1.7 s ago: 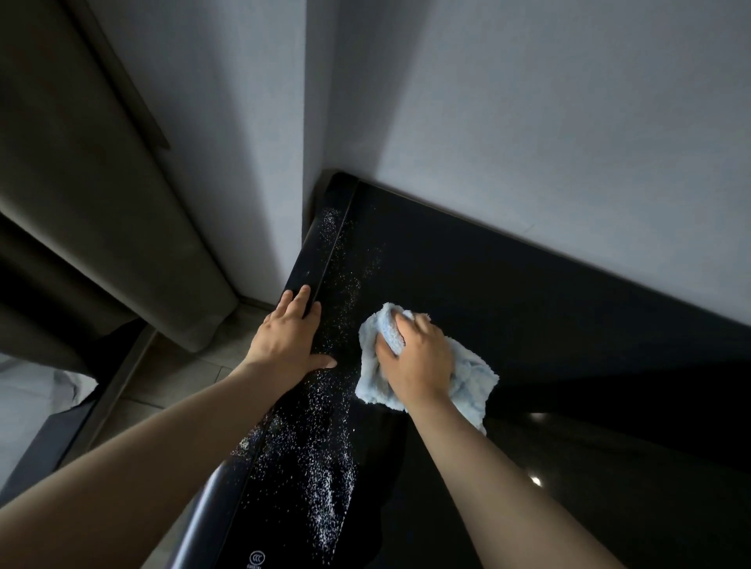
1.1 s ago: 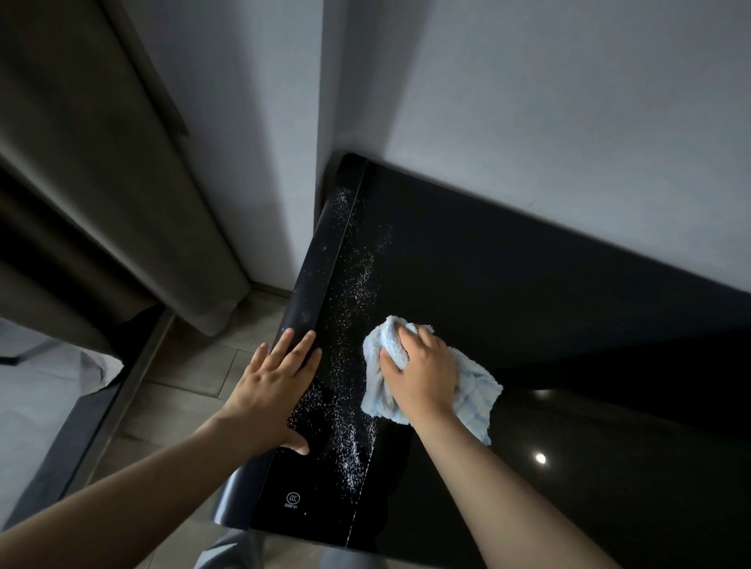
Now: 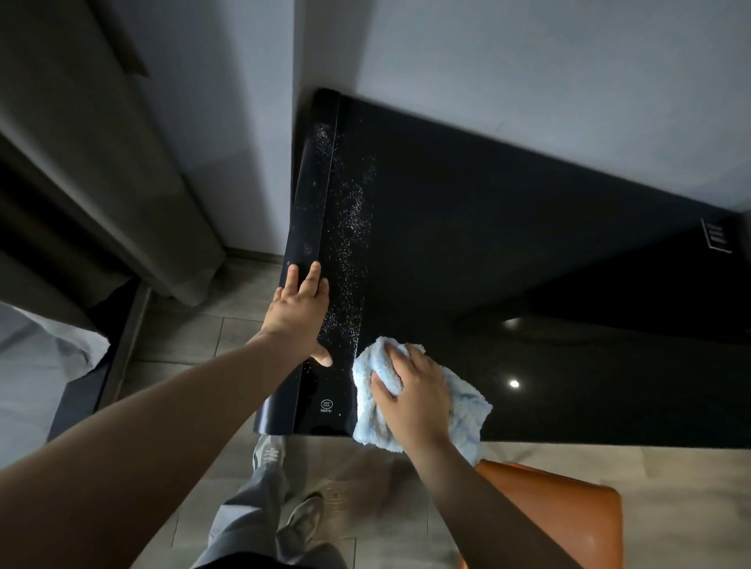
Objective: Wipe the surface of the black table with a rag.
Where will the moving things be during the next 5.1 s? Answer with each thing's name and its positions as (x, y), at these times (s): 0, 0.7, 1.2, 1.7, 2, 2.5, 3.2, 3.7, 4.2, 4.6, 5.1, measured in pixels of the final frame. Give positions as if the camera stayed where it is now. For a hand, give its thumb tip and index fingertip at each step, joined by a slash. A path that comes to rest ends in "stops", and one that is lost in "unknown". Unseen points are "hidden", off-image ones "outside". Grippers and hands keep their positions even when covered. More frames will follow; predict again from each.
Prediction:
light blue rag: (415, 399) (392, 487) (385, 474) (355, 341) (376, 263) (390, 139) (388, 132) (392, 153) (392, 173) (391, 199) (388, 228)
left hand: (330, 363)/(321, 274) (321, 389)/(309, 323) (270, 430)/(265, 382) (213, 313)/(216, 275) (247, 262)/(257, 220) (311, 199)/(309, 149) (305, 214)/(316, 155) (305, 214)/(315, 154) (303, 214)/(315, 154) (303, 216)/(315, 155) (308, 233)/(319, 166)
right hand: (376, 375)/(386, 353) (369, 473)/(376, 438) (377, 451)/(385, 416) (352, 304)/(369, 281) (374, 223)/(394, 206) (386, 101)/(391, 108) (373, 105)/(382, 101) (366, 124)/(376, 116) (361, 146)/(371, 138) (358, 170)/(370, 162) (357, 203)/(368, 193)

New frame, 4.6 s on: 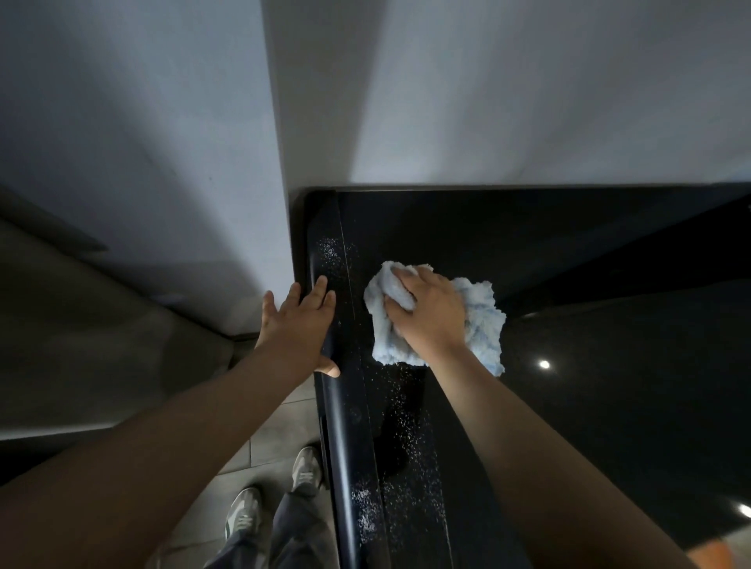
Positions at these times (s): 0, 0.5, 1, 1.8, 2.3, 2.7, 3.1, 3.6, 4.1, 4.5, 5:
light blue rag: (434, 319) (443, 361) (451, 413) (474, 539) outside outside outside (504, 565) (415, 291) (376, 227) (371, 222)
left hand: (339, 370)/(331, 284) (354, 400)/(342, 305) (359, 482)/(348, 367) (352, 483)/(349, 369) (351, 483)/(349, 370) (352, 485)/(350, 370) (352, 486)/(351, 371) (361, 463)/(353, 368) (335, 392)/(316, 330) (352, 385)/(321, 317) (352, 387)/(320, 317)
right hand: (388, 296)/(396, 273) (399, 341)/(404, 315) (404, 391)/(410, 363) (425, 506)/(435, 466) outside/(449, 541) outside outside (517, 538)/(522, 499) (411, 257)/(406, 239) (358, 199)/(357, 177) (328, 199)/(346, 188)

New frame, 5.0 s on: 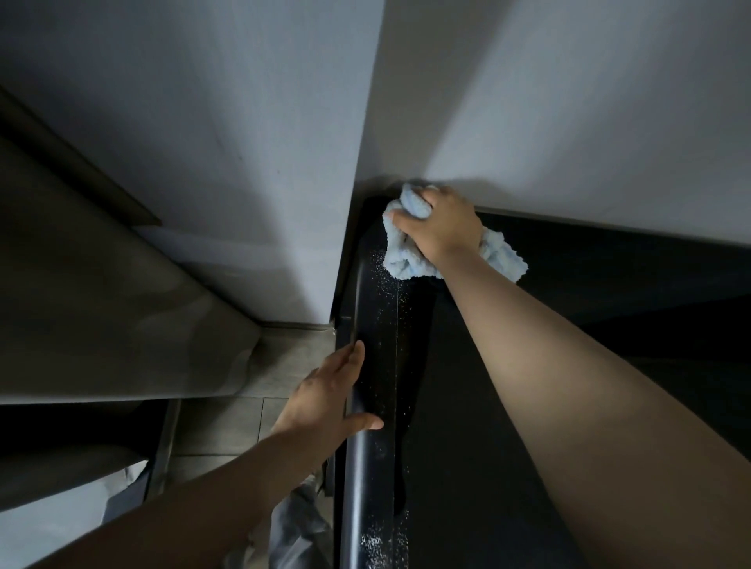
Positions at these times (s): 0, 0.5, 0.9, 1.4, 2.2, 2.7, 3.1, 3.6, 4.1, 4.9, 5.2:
light blue rag: (432, 239) (444, 267) (447, 296) (451, 335) (455, 428) (456, 496) (451, 556) outside outside outside outside
left hand: (382, 418)/(360, 333) (382, 416)/(362, 332) (383, 416)/(362, 332) (383, 428)/(362, 338) (362, 467)/(362, 364) (349, 458)/(361, 365) (337, 479)/(378, 402) (355, 484)/(379, 404) (368, 556)/(371, 445) outside/(373, 477) outside/(371, 480)
right hand: (391, 209)/(411, 199) (393, 244)/(404, 224) (393, 270)/(406, 249) (392, 309)/(405, 281) (392, 398)/(402, 367) (391, 461)/(406, 426) (389, 513)/(407, 473) outside/(403, 530) outside outside outside

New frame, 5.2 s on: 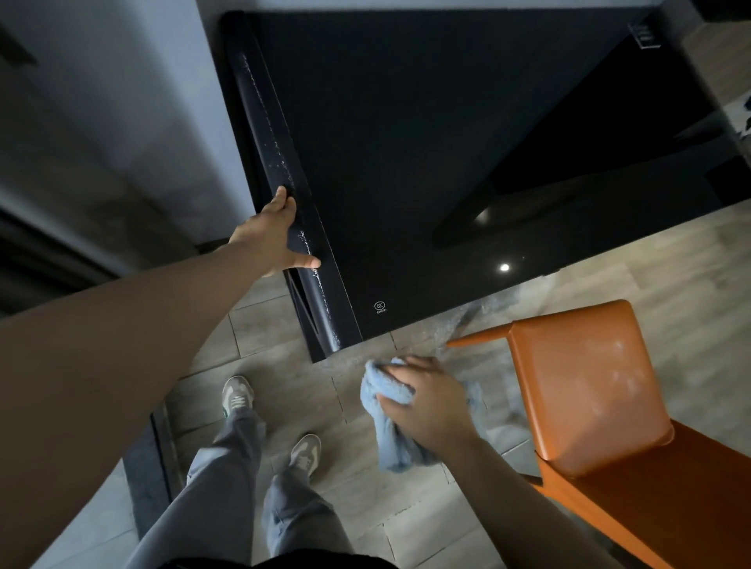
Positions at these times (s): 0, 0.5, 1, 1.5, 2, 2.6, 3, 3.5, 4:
light blue rag: (404, 417) (348, 287) (265, 176) (259, 44) (266, 37) (276, 56) (286, 79) (301, 130) (318, 202)
left hand: (323, 263)/(292, 193) (235, 290)/(217, 237) (121, 207)/(103, 212) (138, 122)/(125, 111) (153, 109)/(143, 120) (143, 117)/(129, 124) (145, 134)/(130, 120) (139, 165)/(126, 150) (139, 226)/(129, 200)
right hand: (383, 394)/(381, 370) (324, 261)/(324, 230) (233, 142)/(239, 121) outside/(239, 18) (219, 19)/(223, 3) (226, 46)/(228, 34) (237, 78)/(237, 62) (255, 136)/(253, 117) (270, 204)/(275, 185)

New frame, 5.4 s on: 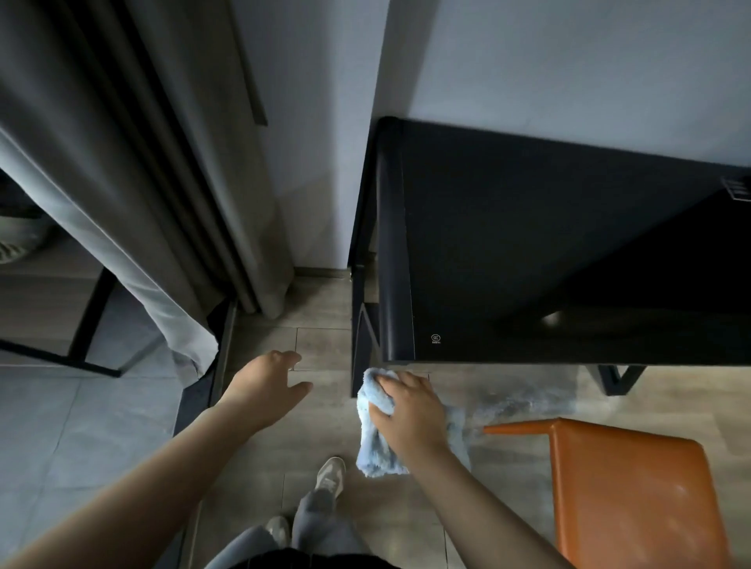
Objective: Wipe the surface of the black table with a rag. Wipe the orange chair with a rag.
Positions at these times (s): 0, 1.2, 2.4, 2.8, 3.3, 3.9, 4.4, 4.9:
light blue rag: (394, 427) outside outside outside outside outside outside outside
left hand: (312, 376)/(299, 349) outside outside outside outside outside outside outside
right hand: (374, 407)/(375, 384) outside outside outside outside outside outside outside

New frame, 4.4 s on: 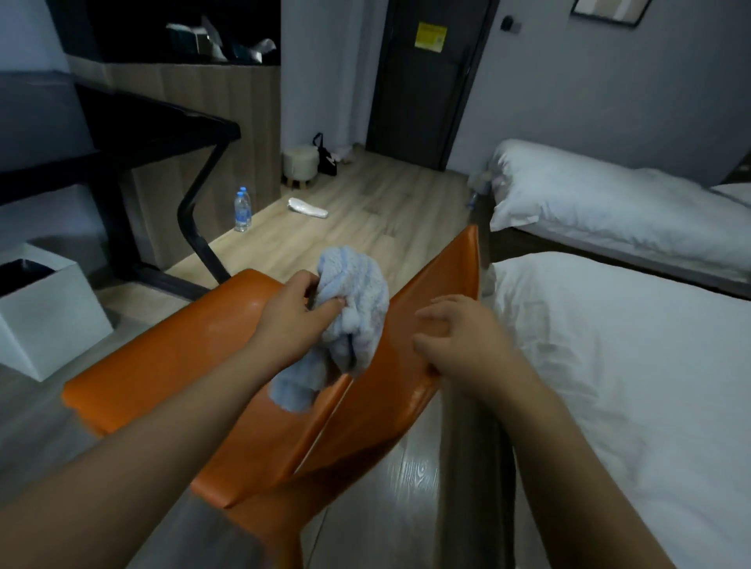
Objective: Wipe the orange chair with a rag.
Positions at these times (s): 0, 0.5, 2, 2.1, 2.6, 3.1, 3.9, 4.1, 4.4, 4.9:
light blue rag: (343, 317) (286, 343) (436, 246) (443, 252) (441, 244) (451, 243) (379, 325) (374, 329) (380, 297) (441, 283)
left hand: (342, 295)/(327, 291) (278, 313)/(266, 311) (444, 226)/(437, 222) (452, 236)/(446, 232) (451, 228)/(446, 215) (471, 231)/(456, 217) (389, 320)/(385, 310) (383, 320)/(379, 314) (373, 289)/(373, 291) (451, 268)/(455, 243)
right hand: (410, 334)/(407, 319) (350, 337)/(360, 306) (459, 271)/(453, 255) (456, 269)/(456, 252) (452, 264)/(478, 224) (450, 263)/(475, 234) (454, 271)/(479, 233) (451, 271)/(476, 234) (452, 270)/(473, 239) (459, 300)/(463, 289)

